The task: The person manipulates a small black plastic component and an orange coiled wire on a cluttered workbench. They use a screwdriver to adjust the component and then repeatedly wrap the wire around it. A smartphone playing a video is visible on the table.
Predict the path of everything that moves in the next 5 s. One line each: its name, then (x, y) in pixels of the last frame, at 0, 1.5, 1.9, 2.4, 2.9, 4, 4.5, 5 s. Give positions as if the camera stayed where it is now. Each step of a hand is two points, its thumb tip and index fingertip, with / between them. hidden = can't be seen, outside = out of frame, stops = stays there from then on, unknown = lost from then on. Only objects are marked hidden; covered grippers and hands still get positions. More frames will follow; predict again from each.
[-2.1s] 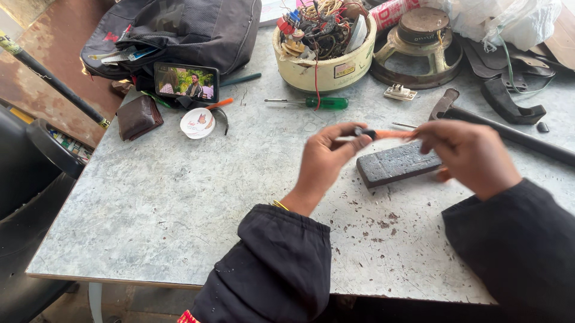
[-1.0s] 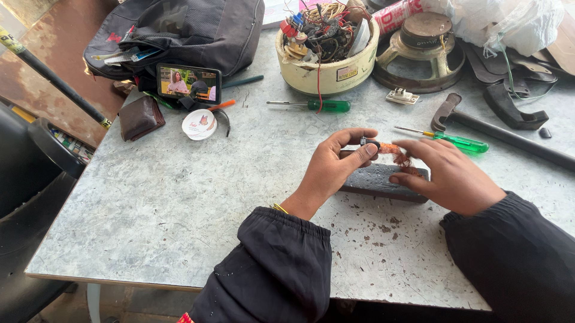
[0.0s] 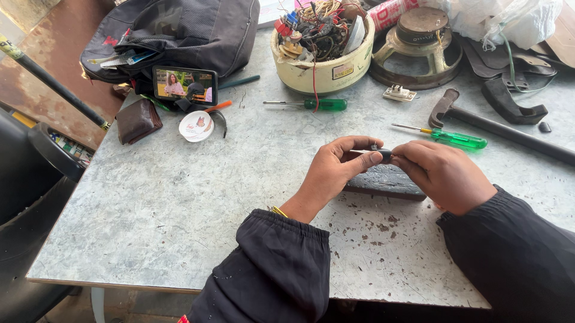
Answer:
small black motor armature: (381, 155) (384, 157) (383, 156) (377, 151) (336, 123) (386, 158) stops
orange coiled copper wire: (395, 157) hidden hidden (388, 157) (407, 139) (459, 149) stops
left hand: (377, 157)/(381, 145) (379, 161)/(382, 148) (378, 159)/(380, 148) (371, 148)/(378, 141) (329, 122)/(335, 113) (364, 150)/(370, 142) (373, 158)/(375, 151) (372, 159)/(369, 156)
right hand: (394, 166)/(395, 154) (388, 171)/(387, 153) (390, 173)/(399, 168) (388, 167)/(395, 166) (408, 147)/(412, 148) (387, 172)/(386, 151) stops

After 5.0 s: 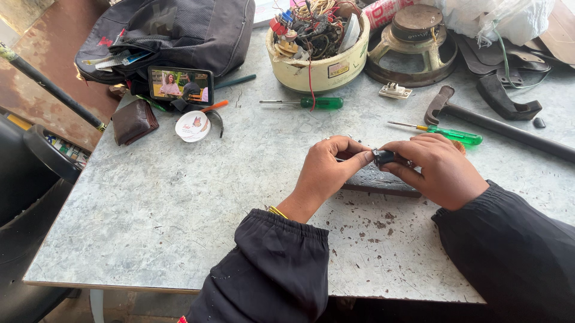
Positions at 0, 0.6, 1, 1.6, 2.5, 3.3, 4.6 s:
small black motor armature: (385, 157) (381, 155) (380, 150) (363, 138) (384, 152) (344, 124) (340, 125)
orange coiled copper wire: (457, 147) (457, 148) (458, 146) (389, 146) (456, 148) (393, 140) (388, 143)
left hand: (371, 158)/(368, 154) (378, 160)/(377, 145) (375, 153)/(377, 145) (360, 144)/(364, 131) (378, 158)/(378, 143) (338, 124)/(341, 115) (329, 118)/(336, 113)
right hand: (386, 170)/(385, 150) (388, 168)/(384, 141) (389, 164)/(396, 159) (393, 158)/(397, 156) (385, 171)/(379, 132) (403, 156)/(400, 152) (401, 155)/(398, 150)

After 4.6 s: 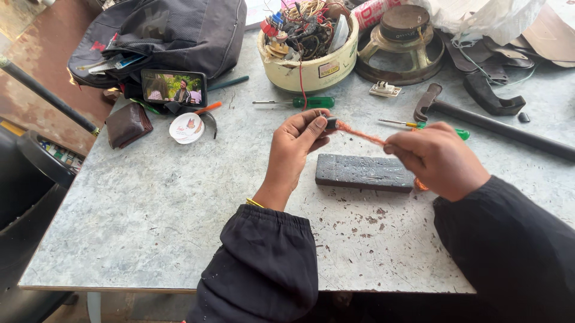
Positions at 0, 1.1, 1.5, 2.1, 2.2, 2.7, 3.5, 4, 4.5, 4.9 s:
small black motor armature: (330, 124) (333, 125) (308, 108) (372, 146) (375, 149) (368, 146) (334, 127) (373, 150) (367, 144) (347, 135)
orange coiled copper wire: (377, 141) (395, 145) (421, 154) (442, 147) (439, 145) (428, 142) (398, 131) (441, 149) (432, 142) (388, 143)
left hand: (319, 118)/(326, 113) (329, 123)/(338, 116) (302, 109)/(309, 101) (370, 156)/(366, 137) (370, 156)/(365, 140) (362, 146)/(364, 135) (328, 128)/(328, 120) (369, 157)/(368, 142) (359, 144)/(362, 133) (341, 136)/(341, 127)
right hand: (390, 152)/(386, 147) (387, 153)/(388, 160) (426, 110)/(415, 126) (371, 170)/(375, 111) (374, 166)/(368, 123) (374, 164)/(382, 164) (386, 148)/(393, 120) (374, 168)/(368, 137) (374, 160)/(386, 164) (382, 155)/(386, 146)

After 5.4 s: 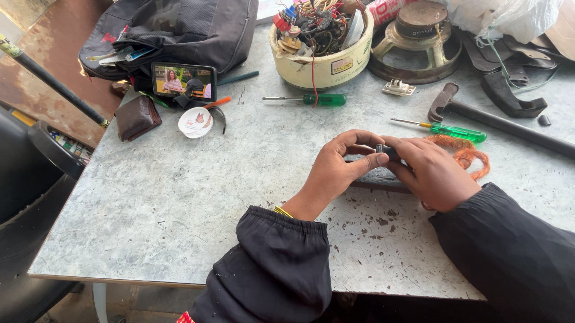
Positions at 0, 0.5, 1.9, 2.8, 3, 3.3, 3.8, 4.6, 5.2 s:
small black motor armature: (387, 153) (383, 149) (373, 146) (346, 124) (359, 131) (332, 113) (315, 110) (345, 156) (347, 157)
orange coiled copper wire: (463, 154) (457, 152) (473, 157) (433, 160) (422, 170) (416, 171) (423, 170) (449, 160) (435, 168)
left hand: (384, 160)/(381, 147) (372, 147)/(377, 138) (369, 145)/(370, 138) (350, 128)/(341, 120) (361, 137)/(352, 126) (332, 115)/(329, 109) (312, 107)/(310, 104) (376, 156)/(377, 154) (380, 158)/(380, 156)
right hand: (388, 167)/(381, 139) (387, 166)/(395, 169) (386, 166)/(389, 141) (395, 166)/(415, 101) (388, 168)/(396, 131) (396, 162)/(396, 153) stops

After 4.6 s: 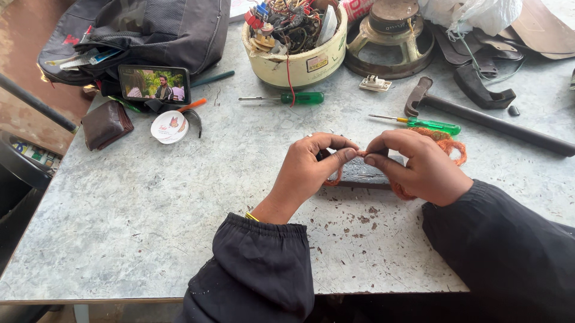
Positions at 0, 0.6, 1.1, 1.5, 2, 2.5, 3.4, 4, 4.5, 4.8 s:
small black motor armature: (323, 155) (324, 156) (328, 153) (333, 162) (327, 155) (332, 160) (334, 160) (336, 161) (328, 157) (327, 158)
orange coiled copper wire: (422, 155) (409, 163) (401, 164) (403, 166) (402, 163) (395, 170) (387, 169) (387, 175) (391, 169) (392, 169)
left hand: (353, 154)/(354, 152) (356, 156)/(357, 154) (353, 148)/(358, 145) (365, 165)/(367, 153) (358, 155)/(361, 149) (362, 158)/(363, 151) (357, 153)/(370, 154) (363, 163)/(368, 158) (357, 154)/(362, 149) (357, 156)/(363, 147)
right hand: (367, 166)/(370, 155) (371, 161)/(372, 151) (369, 164)/(373, 151) (376, 157)/(378, 147) (379, 148)/(387, 136) (378, 151)/(374, 149) (374, 153)/(371, 144) (378, 149)/(378, 144) (372, 161)/(372, 153) (368, 162)/(372, 147)

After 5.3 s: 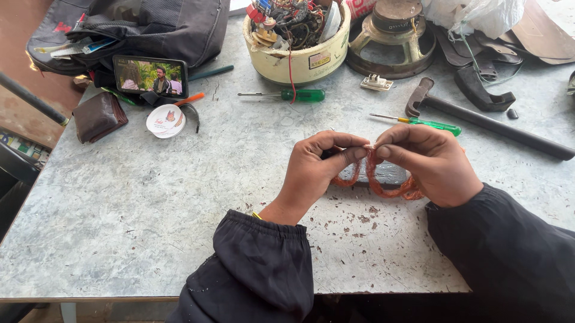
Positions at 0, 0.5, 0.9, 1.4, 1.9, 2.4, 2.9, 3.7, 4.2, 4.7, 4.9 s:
small black motor armature: (330, 153) (331, 156) (331, 156) (331, 152) (333, 155) (338, 157) (334, 156) (332, 161) (333, 158) (334, 164) (336, 166)
orange coiled copper wire: (388, 175) (394, 172) (389, 175) (386, 168) (394, 172) (383, 173) (391, 173) (390, 174) (386, 177) (400, 172) (401, 172)
left hand: (362, 154)/(366, 143) (366, 157)/(368, 146) (364, 157)/(368, 145) (358, 150)/(364, 140) (367, 156)/(369, 149) (364, 154)/(370, 151) (363, 156)/(369, 148) (369, 156)/(371, 145) (362, 152)/(369, 147) (368, 157)/(371, 146) (373, 163)/(372, 151)
right hand: (387, 151)/(379, 146) (385, 155)/(383, 147) (387, 149)/(379, 147) (378, 162)/(375, 154) (383, 158)/(388, 147) (382, 165)/(386, 153) (382, 156)/(386, 146) (378, 156)/(386, 148) (369, 166)/(383, 157) (376, 164)/(384, 150) (377, 164)/(385, 151)

